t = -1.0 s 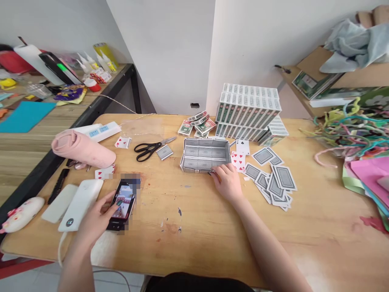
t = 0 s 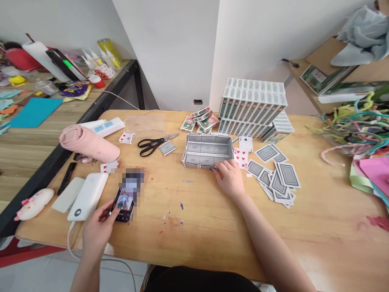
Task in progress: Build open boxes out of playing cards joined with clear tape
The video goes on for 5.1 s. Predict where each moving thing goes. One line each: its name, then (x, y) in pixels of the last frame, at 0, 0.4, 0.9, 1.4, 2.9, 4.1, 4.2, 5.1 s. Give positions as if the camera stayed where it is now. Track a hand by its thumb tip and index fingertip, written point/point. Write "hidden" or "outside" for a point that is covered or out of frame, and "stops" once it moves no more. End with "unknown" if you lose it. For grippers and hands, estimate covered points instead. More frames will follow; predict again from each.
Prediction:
left hand: (119, 207)/(114, 200) (119, 207)/(114, 200) (115, 206)/(114, 201) (114, 205)/(114, 201) (206, 167)/(202, 164) (196, 135)/(198, 138) stops
right hand: (215, 169)/(214, 169) (215, 169)/(214, 169) (215, 169)/(213, 168) (215, 168)/(213, 168) (216, 168)/(213, 166) (234, 142)/(227, 142) stops

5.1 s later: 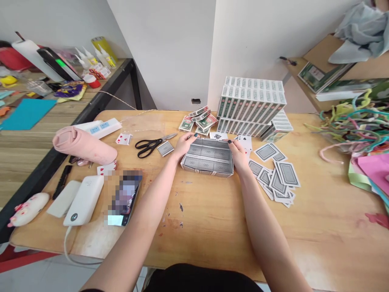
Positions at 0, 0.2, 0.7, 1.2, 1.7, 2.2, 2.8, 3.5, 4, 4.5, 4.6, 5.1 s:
red hearts playing card: (243, 158) (243, 158) (243, 158) (243, 158) (243, 158) (243, 158) (243, 158) (243, 158) (243, 158) (243, 158) (243, 158) (256, 156)
left hand: (197, 136)/(199, 138) (197, 135)/(199, 138) (198, 136)/(199, 137) (196, 135)/(199, 136) (194, 140)/(197, 135) (194, 138)/(198, 136) (194, 137)/(198, 137) (196, 139)/(198, 140) (190, 135)/(194, 138) stops

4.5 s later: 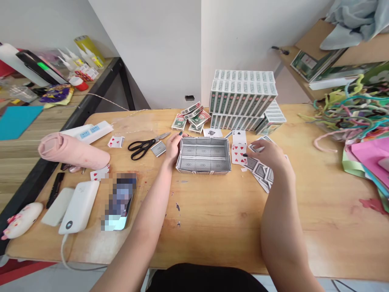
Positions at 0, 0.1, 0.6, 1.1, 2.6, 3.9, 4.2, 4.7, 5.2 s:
red hearts playing card: (239, 154) (239, 154) (250, 151) (250, 154) (265, 133) (260, 137) stops
left hand: (182, 135)/(186, 137) (182, 135)/(186, 137) (182, 135)/(186, 137) (184, 136)/(187, 137) (180, 136)/(186, 136) (119, 188)/(117, 189) (120, 189)/(118, 188) unknown
right hand: (246, 153)/(251, 145) (243, 155)/(248, 143) (261, 145)/(263, 142) (253, 151)/(260, 149) (266, 133)/(272, 129) (260, 137)/(267, 135) (260, 137)/(267, 136) (260, 138)/(268, 137) (260, 139)/(269, 139)

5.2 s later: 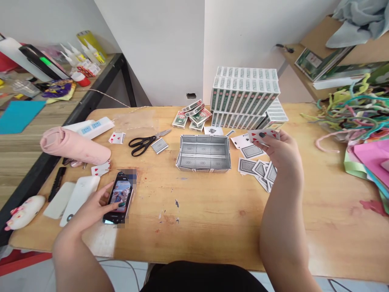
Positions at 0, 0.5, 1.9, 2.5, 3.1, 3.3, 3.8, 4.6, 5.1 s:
red hearts playing card: (259, 136) (258, 137) (244, 144) (232, 164) (202, 181) (199, 180) stops
left hand: (121, 200)/(115, 183) (110, 175)/(110, 171) (197, 165)/(195, 165) (190, 166)/(188, 168) (187, 170)/(192, 167) (187, 171)/(193, 167) (186, 176)/(194, 166) (189, 171)/(195, 166) (191, 172)/(192, 166)
right hand: (261, 137)/(270, 138) (261, 135)/(266, 134) (257, 140)/(251, 144) (234, 168)/(239, 150) (202, 171)/(203, 177) (201, 168)/(202, 176) (200, 169)/(200, 177) (200, 170)/(198, 175) (200, 173)/(199, 185)

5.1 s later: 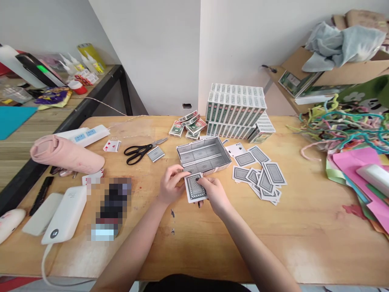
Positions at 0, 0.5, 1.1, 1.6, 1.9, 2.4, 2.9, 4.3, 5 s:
red hearts playing card: (196, 187) (196, 186) (196, 170) (203, 172) (208, 171) (205, 175) (206, 172) (196, 181) (195, 180)
right hand: (197, 182)/(196, 193) (196, 179)/(193, 185) (196, 169)/(199, 171) (200, 172)/(207, 174) (202, 171)/(212, 174) (202, 173)/(208, 176) (200, 173)/(210, 174) (197, 176)/(196, 180) (194, 174)/(194, 178)

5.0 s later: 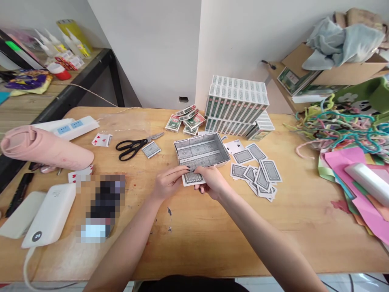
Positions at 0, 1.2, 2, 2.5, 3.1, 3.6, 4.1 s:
red hearts playing card: (193, 178) (192, 184) (191, 184) (191, 183) (191, 183) (196, 184) (186, 167)
left hand: (183, 176)/(189, 173) (182, 174)/(189, 174) (181, 174)/(189, 174) (180, 174)/(188, 174) (187, 174)/(191, 174) (193, 175)/(195, 176) (182, 158)/(184, 171)
right hand: (192, 172)/(192, 176) (193, 177)/(195, 183) (192, 177)/(191, 181) (194, 175)/(195, 181) (195, 173)/(194, 179) (218, 164)/(216, 172) (214, 166)/(213, 168)

